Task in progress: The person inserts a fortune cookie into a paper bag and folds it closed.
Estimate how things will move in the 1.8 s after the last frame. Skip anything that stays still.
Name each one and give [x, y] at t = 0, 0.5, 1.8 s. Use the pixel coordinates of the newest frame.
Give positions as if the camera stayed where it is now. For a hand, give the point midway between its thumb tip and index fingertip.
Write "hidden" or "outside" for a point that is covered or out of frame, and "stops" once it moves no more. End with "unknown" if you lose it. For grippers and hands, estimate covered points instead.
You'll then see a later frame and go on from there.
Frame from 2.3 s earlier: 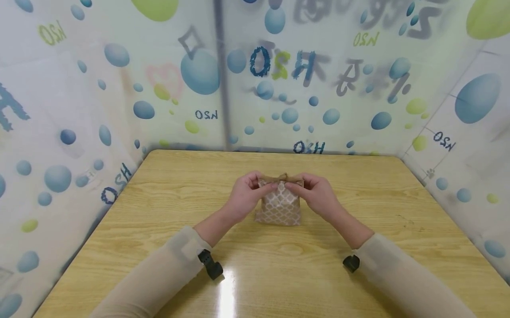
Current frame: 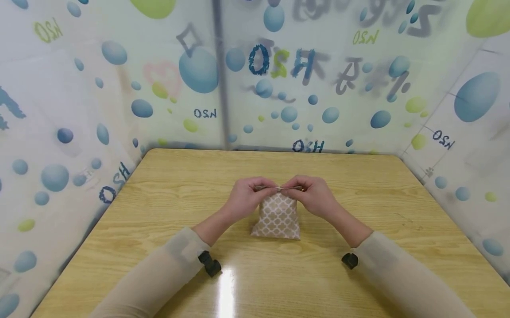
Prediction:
left hand: [272, 189] [266, 186] [255, 185]
right hand: [279, 191] [286, 187] [290, 191]

